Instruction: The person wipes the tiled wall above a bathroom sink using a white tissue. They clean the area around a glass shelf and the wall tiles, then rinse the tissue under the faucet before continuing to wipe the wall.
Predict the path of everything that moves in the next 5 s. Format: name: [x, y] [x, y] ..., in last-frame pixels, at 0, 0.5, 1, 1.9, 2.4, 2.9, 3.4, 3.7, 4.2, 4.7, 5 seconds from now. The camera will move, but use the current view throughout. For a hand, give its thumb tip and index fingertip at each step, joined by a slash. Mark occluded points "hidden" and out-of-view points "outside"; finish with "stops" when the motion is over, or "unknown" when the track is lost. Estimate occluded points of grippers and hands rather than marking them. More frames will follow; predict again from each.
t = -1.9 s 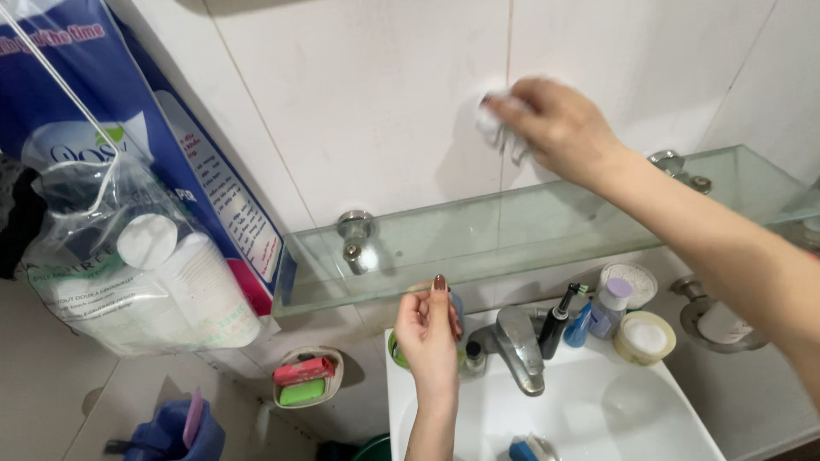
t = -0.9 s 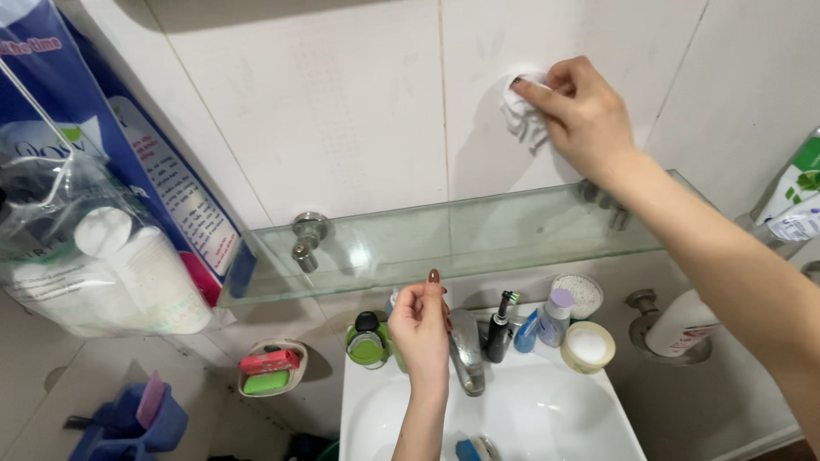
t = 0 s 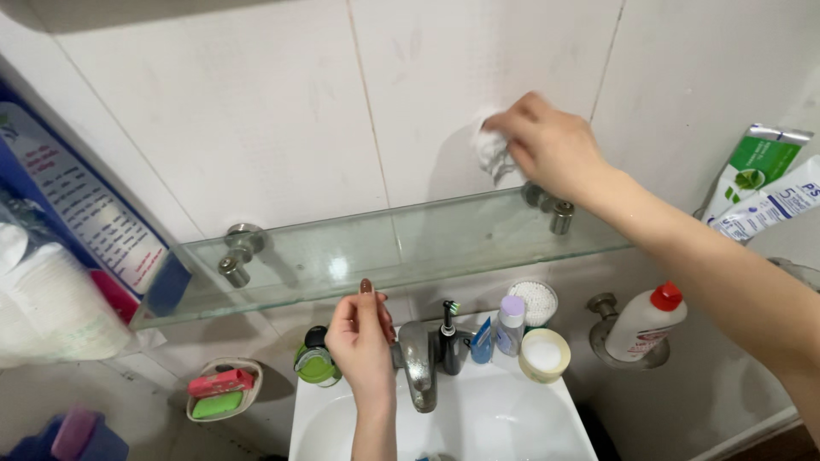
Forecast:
white tissue: [493, 145] [566, 98] [573, 125] [633, 36] [521, 79] [519, 66] [454, 86] [425, 94] [405, 92] [385, 77] [298, 84]
left hand: [366, 287]/[385, 305] [362, 288]/[378, 303] [360, 289]/[372, 301] [359, 293]/[369, 307] [359, 296]/[371, 306] [363, 295]/[374, 307] [362, 299]/[374, 309] [364, 298]/[376, 308] [365, 299]/[379, 307] [343, 302]/[357, 313] [297, 303]/[316, 316]
right hand: [526, 129]/[502, 114] [567, 101]/[569, 85] [596, 111]/[603, 93] [626, 49]/[640, 16] [543, 85]/[552, 46] [517, 86]/[532, 46] [479, 100]/[484, 61] [455, 105]/[457, 69] [415, 103]/[418, 67] [383, 79]/[386, 42] [303, 99]/[292, 66]

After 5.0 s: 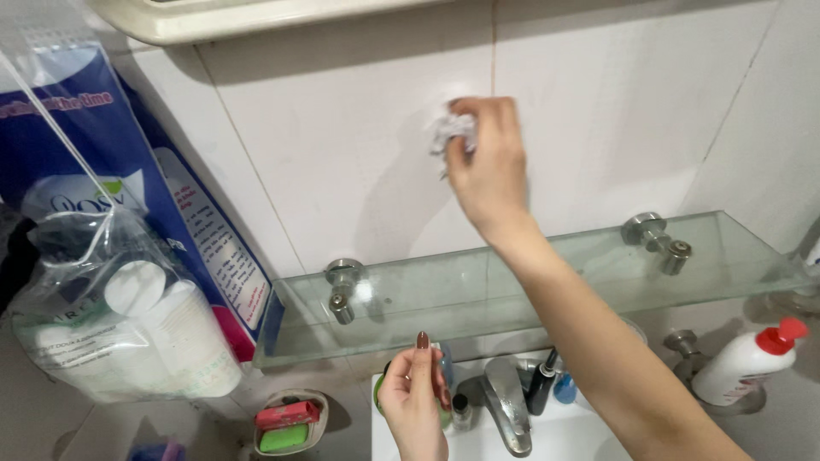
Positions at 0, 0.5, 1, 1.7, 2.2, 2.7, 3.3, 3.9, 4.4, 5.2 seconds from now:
white tissue: [452, 131] [301, 175] [254, 183] [333, 246] [487, 230] [623, 212] [702, 177] [522, 180] [346, 219] [252, 232]
left hand: [422, 344]/[439, 357] [411, 344]/[420, 353] [411, 338]/[420, 353] [406, 342]/[413, 352] [444, 346]/[456, 361] [452, 334]/[462, 353] [449, 334]/[460, 351] [455, 336]/[466, 352] [451, 338]/[463, 353] [450, 342]/[453, 356]
right hand: [454, 144]/[450, 114] [335, 182]/[317, 155] [263, 201]/[244, 183] [341, 271]/[332, 262] [512, 237]/[486, 232] [644, 216]/[636, 205] [698, 183]/[738, 169] [522, 193]/[536, 164] [372, 234]/[355, 206] [279, 244]/[265, 228]

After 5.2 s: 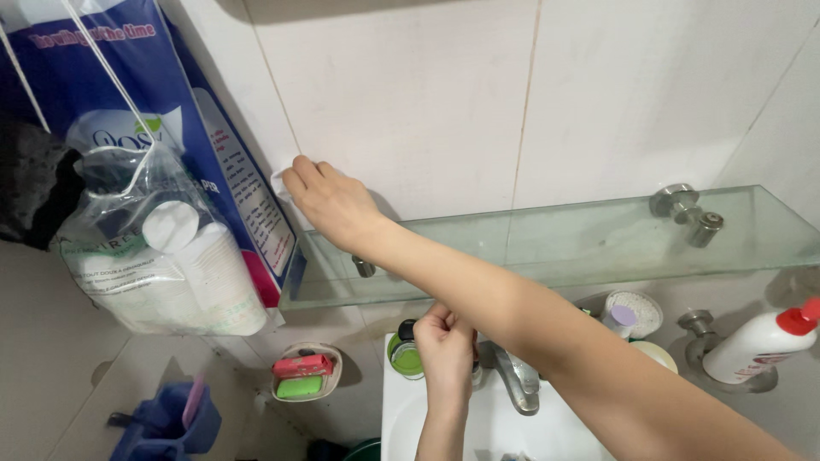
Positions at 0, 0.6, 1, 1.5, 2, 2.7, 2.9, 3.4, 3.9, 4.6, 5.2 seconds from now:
white tissue: [282, 183] [536, 125] [723, 107] [786, 112] [758, 81] [362, 101] [307, 115] [272, 119] [460, 23] outside outside
left hand: [472, 304]/[474, 317] [472, 293]/[477, 317] [465, 293]/[474, 318] [464, 295]/[478, 319] [461, 296]/[473, 319] [451, 295]/[473, 319] [442, 290]/[465, 316] [437, 291]/[459, 314] [433, 289]/[453, 310] [424, 291]/[438, 315] [422, 295]/[435, 317]
right hand: [307, 197]/[296, 179] [536, 128]/[548, 102] [730, 113]/[760, 94] [790, 118]/outside [742, 92]/[796, 63] [382, 138]/[370, 84] [333, 149]/[312, 109] [296, 162]/[261, 122] [408, 99]/[438, 29] [727, 60]/outside [762, 35]/outside

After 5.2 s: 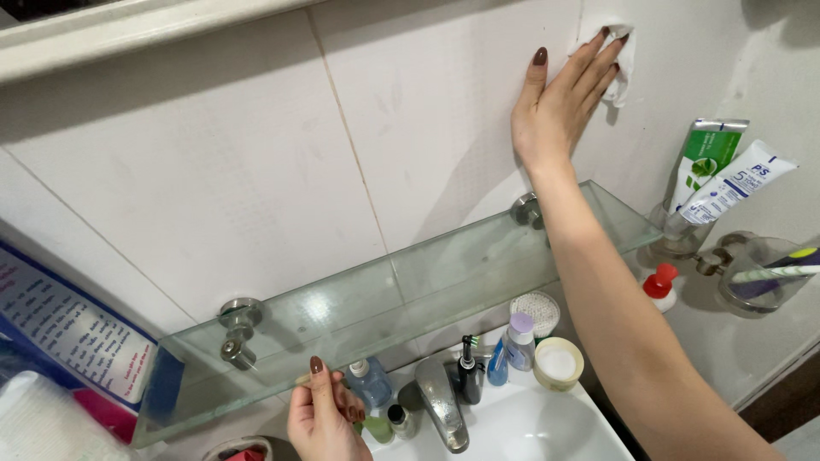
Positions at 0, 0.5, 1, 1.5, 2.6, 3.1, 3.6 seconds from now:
white tissue: [612, 58] [548, 39] [367, 71] [166, 121] [160, 247] [412, 182] [639, 185]
right hand: [540, 60]/[601, 34] [474, 69]/[525, 28] [300, 119]/[326, 58] [148, 208]/[124, 137] [206, 277]/[161, 274] [424, 241]/[401, 206] [649, 190]/[652, 189]

